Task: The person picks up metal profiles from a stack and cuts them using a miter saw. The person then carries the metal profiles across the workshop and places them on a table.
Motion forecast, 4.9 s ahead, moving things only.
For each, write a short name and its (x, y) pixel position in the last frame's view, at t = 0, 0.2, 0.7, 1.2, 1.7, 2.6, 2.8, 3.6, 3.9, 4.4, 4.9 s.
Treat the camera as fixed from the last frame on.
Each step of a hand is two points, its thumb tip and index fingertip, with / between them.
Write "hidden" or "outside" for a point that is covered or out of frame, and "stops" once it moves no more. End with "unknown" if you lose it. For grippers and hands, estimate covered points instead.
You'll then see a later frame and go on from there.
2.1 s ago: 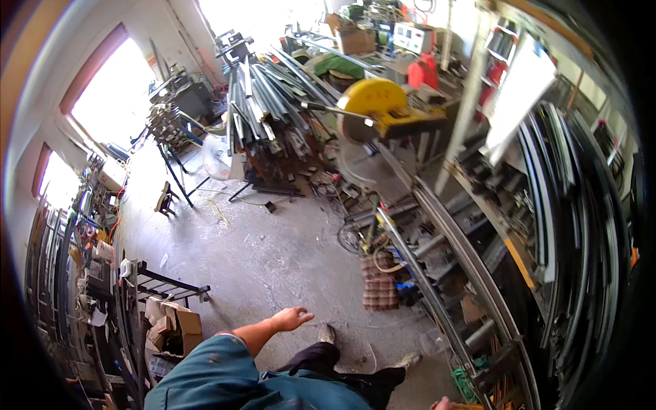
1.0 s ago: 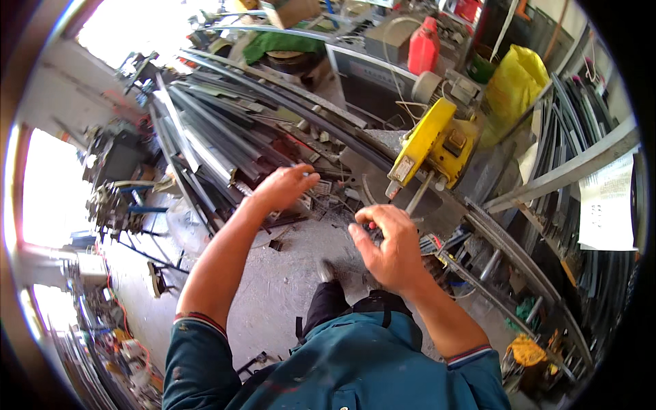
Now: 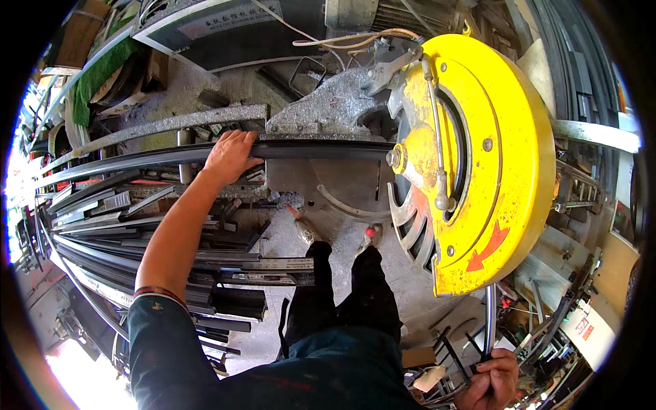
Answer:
long dark metal profile: (287, 150) (283, 149) (282, 149) (291, 148) (281, 146) (280, 142) (285, 143) (282, 144) (287, 142) (455, 161) (446, 155)
yellow miter saw head: (477, 164) (484, 164) (479, 168) (483, 168) (517, 182) (548, 189) (553, 194) (561, 208) (567, 230) (496, 171) (496, 171)
left hand: (252, 161)/(246, 134) (212, 160)/(206, 137) (212, 162)/(207, 141) (220, 159)/(215, 142) (218, 158)/(210, 140) (249, 152)/(233, 136) (264, 148)/(245, 120) (251, 153)/(231, 138) (262, 151)/(244, 124) (278, 319)/(253, 300) (495, 371)/(470, 361)
right hand: (484, 377)/(493, 369) (485, 377)/(495, 369) (489, 374)/(494, 366) (488, 373)/(498, 366) (485, 368)/(496, 365) (467, 369)/(483, 371) (469, 368)/(485, 370) (467, 371)/(484, 370) (459, 375)/(478, 366) (447, 172)/(467, 150) (450, 159)/(459, 145)

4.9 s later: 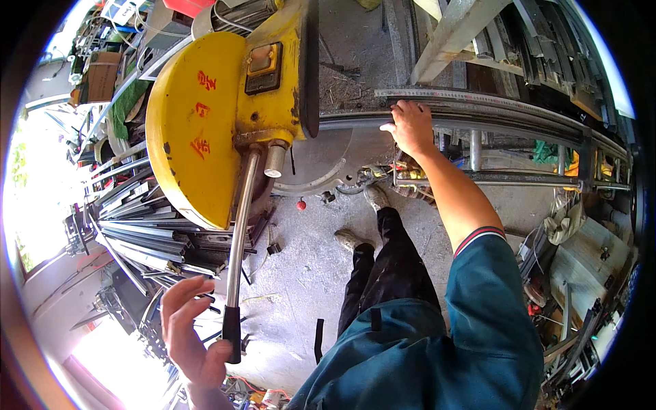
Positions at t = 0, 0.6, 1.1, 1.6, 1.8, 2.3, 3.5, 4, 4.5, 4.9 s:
long dark metal profile: (354, 121) (219, 138) (225, 138) (228, 135) (232, 135) (232, 140) (512, 279) (535, 365) (509, 372) (501, 383)
yellow miter saw head: (220, 118) (220, 118) (254, 137) (275, 129) (280, 128) (268, 132) (200, 80) hidden hidden hidden
left hand: (235, 338)/(203, 294) (306, 313)/(285, 270) (320, 285)/(311, 265) (327, 265)/(322, 243) (327, 261)/(323, 237) (321, 276)/(319, 251) (313, 94)/(282, 39) (445, 398)/(453, 384) (467, 363)/(470, 355) (469, 375)/(474, 370)
right hand: (383, 127)/(393, 110) (394, 125)/(401, 115) (399, 123)/(404, 111) (400, 122)/(408, 111) (401, 122)/(408, 112) (396, 123)/(403, 113) (410, 260)/(412, 258) (385, 309)/(397, 298) (402, 406)/(407, 407) (400, 403)/(398, 404)

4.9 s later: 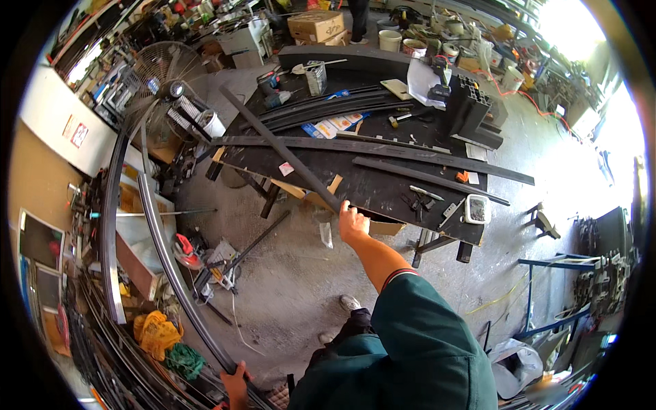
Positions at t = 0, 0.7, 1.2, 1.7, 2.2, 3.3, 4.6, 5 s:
long dark metal profile: (187, 302) (292, 158) (574, 172) (590, 140) (563, 99) (563, 103) (606, 142) (613, 159)
long dark metal profile: (282, 151) (480, 191) (593, 292) (630, 242) (627, 198) (577, 186) (612, 182) (623, 190)
left hand: (240, 361)/(236, 366) (304, 242)/(297, 249) (561, 217)/(552, 223) (591, 143)/(587, 149) (562, 115)/(560, 115) (562, 108)/(560, 106) (604, 141)/(603, 138) (610, 157)/(610, 155)
right hand: (345, 219)/(350, 207) (439, 357)/(451, 355) (553, 322)/(557, 323) unknown

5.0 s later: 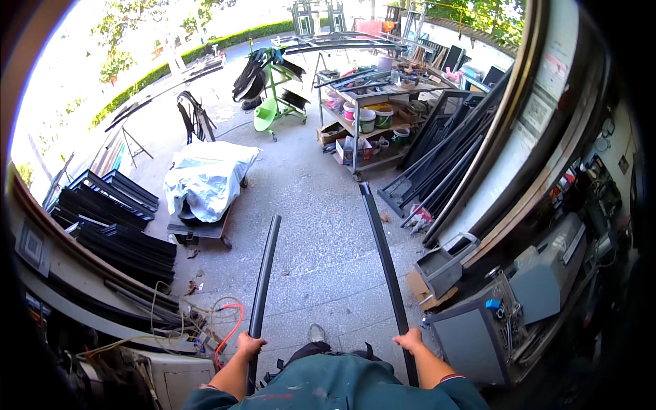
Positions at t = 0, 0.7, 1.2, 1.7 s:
long dark metal profile: (258, 307) (258, 163) (258, 106) (271, 72)
long dark metal profile: (395, 292) (348, 174) (310, 100) (311, 68)
left hand: (268, 341)/(258, 338) (259, 182)/(254, 182) (257, 112)/(254, 113) (268, 76)/(267, 77)
right hand: (395, 339)/(402, 339) (349, 199)/(359, 203) (306, 114)/(311, 116) (305, 72)/(308, 76)

